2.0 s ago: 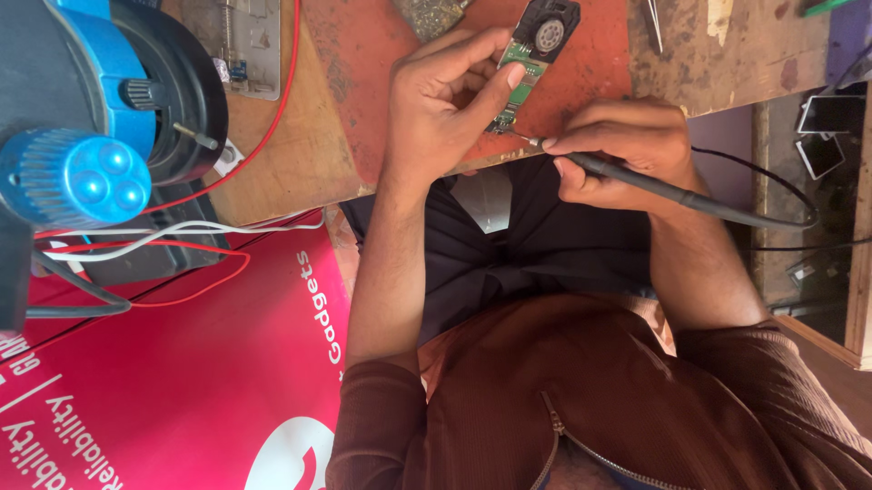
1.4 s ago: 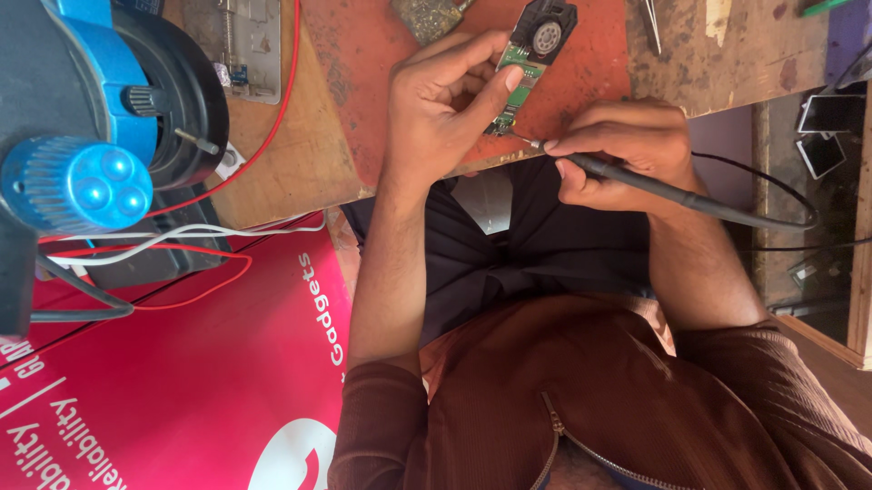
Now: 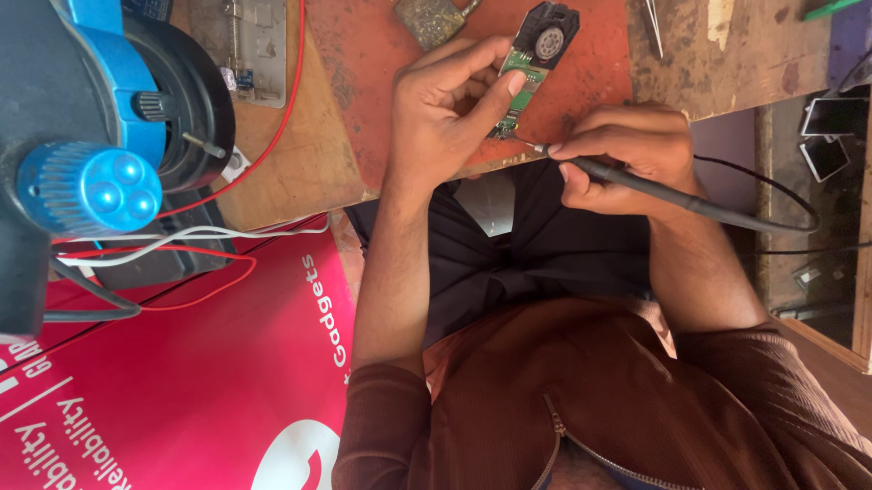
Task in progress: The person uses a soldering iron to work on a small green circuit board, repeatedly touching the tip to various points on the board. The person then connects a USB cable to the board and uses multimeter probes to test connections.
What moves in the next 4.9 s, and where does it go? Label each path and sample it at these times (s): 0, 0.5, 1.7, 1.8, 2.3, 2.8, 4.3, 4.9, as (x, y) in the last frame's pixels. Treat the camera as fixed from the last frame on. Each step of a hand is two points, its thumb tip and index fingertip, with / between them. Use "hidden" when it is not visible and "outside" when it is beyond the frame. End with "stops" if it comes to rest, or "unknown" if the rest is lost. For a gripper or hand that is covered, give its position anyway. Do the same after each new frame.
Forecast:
small green circuit board: (527, 71) (528, 72) (460, 231) (461, 236) (471, 252) (484, 283) (469, 113) (485, 104)
soldering iron: (650, 188) (650, 188) (690, 157) (689, 159) (691, 158) (689, 160) (654, 180) (641, 183)
left hand: (517, 77)/(516, 37) (517, 78)/(516, 38) (459, 249)/(407, 217) (458, 256)/(412, 229) (481, 271)/(427, 251) (498, 294)/(440, 287) (472, 125)/(434, 101) (483, 109)/(474, 79)
right hand: (557, 163)/(561, 149) (555, 164)/(559, 150) (620, 131)/(624, 118) (620, 132)/(623, 120) (619, 132)/(624, 117) (615, 132)/(619, 119) (585, 129)/(595, 119) (581, 123)/(593, 115)

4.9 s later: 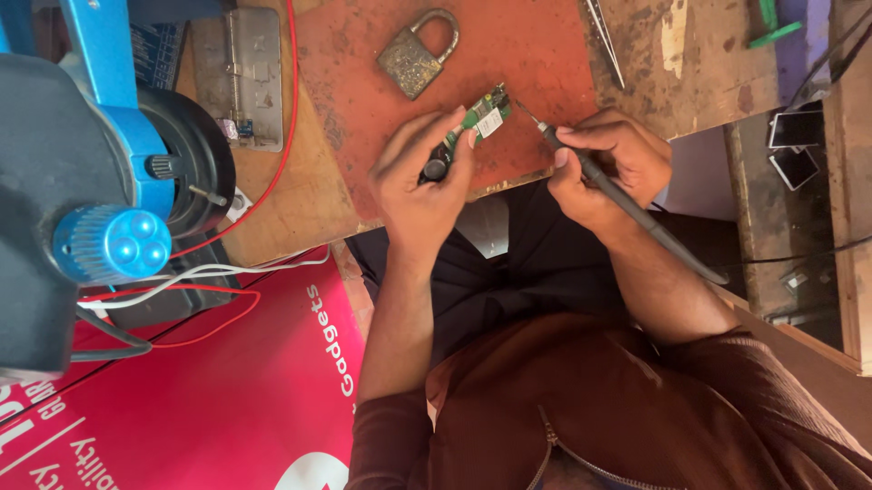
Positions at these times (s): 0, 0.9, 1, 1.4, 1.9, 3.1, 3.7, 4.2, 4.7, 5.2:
soldering iron: (620, 199) (593, 194) stops
right hand: (560, 144)/(570, 136) (535, 141)/(549, 126) stops

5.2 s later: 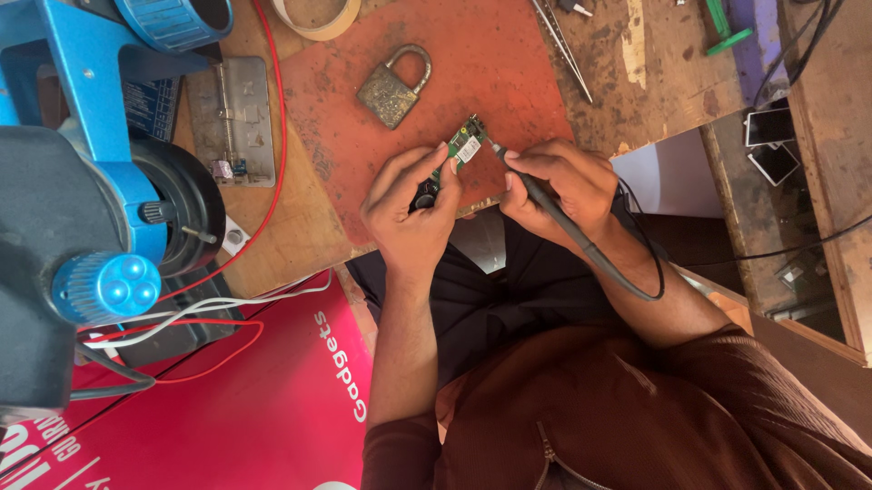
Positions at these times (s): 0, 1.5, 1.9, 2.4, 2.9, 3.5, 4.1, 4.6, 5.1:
small green circuit board: (451, 158) (446, 156) (437, 169) (414, 161) (426, 165) (419, 149) (414, 153) (405, 159) (412, 164)
soldering iron: (560, 216) (577, 211) (571, 226) (794, 229) hidden hidden hidden hidden hidden
left hand: (448, 164)/(441, 145) (444, 162)/(432, 142) (438, 170)/(426, 150) (415, 157)/(413, 137) (435, 157)/(422, 140) (426, 147)/(415, 130) (425, 151)/(408, 129) (417, 157)/(405, 137) (433, 166)/(414, 138)
right hand: (507, 170)/(516, 157) (522, 165)/(534, 151) (527, 177)/(540, 163) (792, 117)/(818, 129) outside outside outside outside (803, 113)/(833, 91)

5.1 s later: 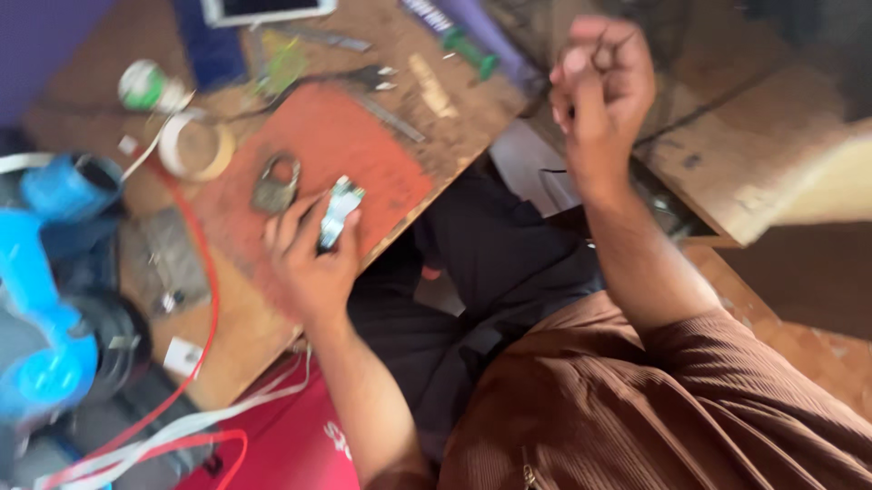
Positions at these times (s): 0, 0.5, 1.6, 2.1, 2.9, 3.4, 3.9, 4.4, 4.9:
small green circuit board: (337, 215) (312, 222) (335, 214) (343, 216) (332, 227) (350, 247) (433, 313) (444, 327) (423, 302)
left hand: (354, 210)/(329, 195) (337, 220)/(311, 206) (362, 215)/(328, 196) (363, 212)/(334, 192) (359, 222)/(315, 191) (375, 243)/(332, 216) (421, 312)/(382, 267) (437, 323)/(396, 276) (416, 301)/(377, 263)
right hand: (573, 50)/(584, 28) (375, 132)/(362, 113) (483, 184)/(470, 179) (495, 184)/(485, 179) (459, 192)/(449, 191) (398, 225)/(383, 189) (438, 246)/(431, 237) (450, 256)/(443, 248) (434, 241)/(426, 237)

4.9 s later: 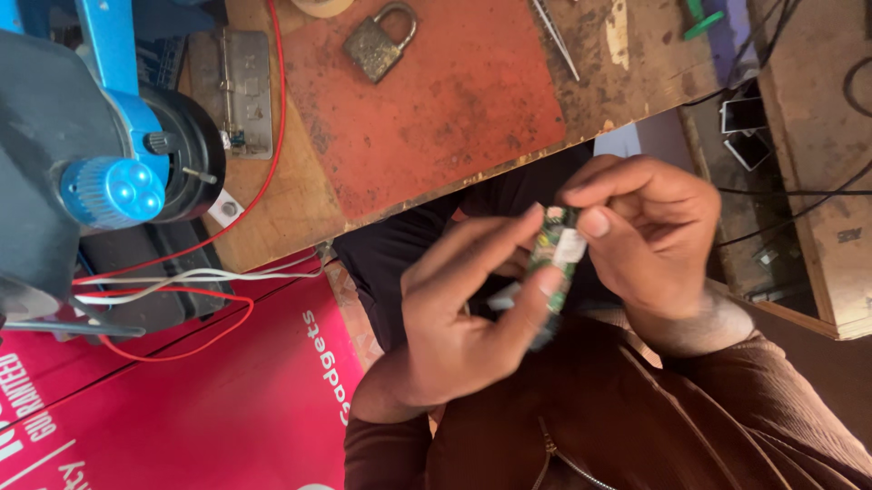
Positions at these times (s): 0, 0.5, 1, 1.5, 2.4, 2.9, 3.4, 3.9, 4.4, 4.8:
small green circuit board: (549, 272) (434, 145) (434, 128) (419, 137) (436, 129) (448, 146) (452, 158) (458, 171) (459, 170) (454, 143)
black USB cable: hidden hidden hidden (725, 149) (656, 105) (608, 124) (592, 114) (583, 111) (583, 107) (544, 63)
left hand: (551, 269)/(537, 209) (412, 162)/(436, 113) (416, 140)/(437, 94) (640, 257)/(639, 184) (457, 149)/(443, 98) (458, 156)/(446, 118) (461, 164)/(443, 148) (467, 174)/(449, 162) (466, 172)/(448, 161) (463, 149)/(442, 125)
right hand: (587, 212)/(579, 203) (679, 94)/(684, 86) (794, 66)/(795, 58) (795, 88)/(769, 113) (596, 145)/(583, 130) (516, 132)/(505, 118) (497, 128)/(488, 115) (494, 138)/(482, 130) (491, 137)/(477, 128) (531, 137)/(526, 112)

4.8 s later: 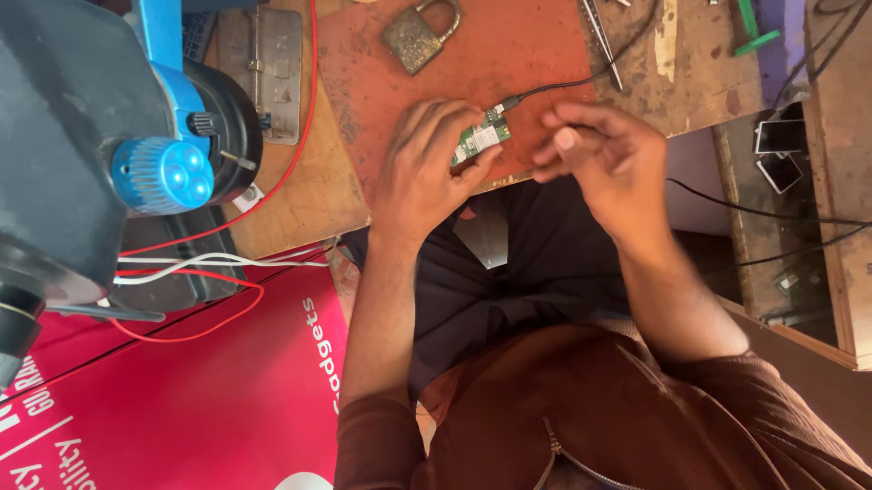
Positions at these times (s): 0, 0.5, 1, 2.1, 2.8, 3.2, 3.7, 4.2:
small green circuit board: (474, 139) (486, 121) (441, 126) stops
red multimeter probe: hidden hidden hidden hidden (350, 426) (379, 425) (571, 236) (566, 229)
black multimeter probe: hidden hidden hidden hidden (341, 444) (435, 364) (538, 214) (396, 240)
left hand: (490, 145)/(473, 117) (485, 106)/(476, 92) (68, 449)/(23, 478) unknown
right hand: (560, 137)/(555, 112) (568, 156)/(576, 129) (510, 157)/(517, 122) (512, 186)/(516, 158) (400, 403)/(381, 386) (459, 407)/(400, 350) (540, 234)/(543, 215) (503, 232)/(514, 185)

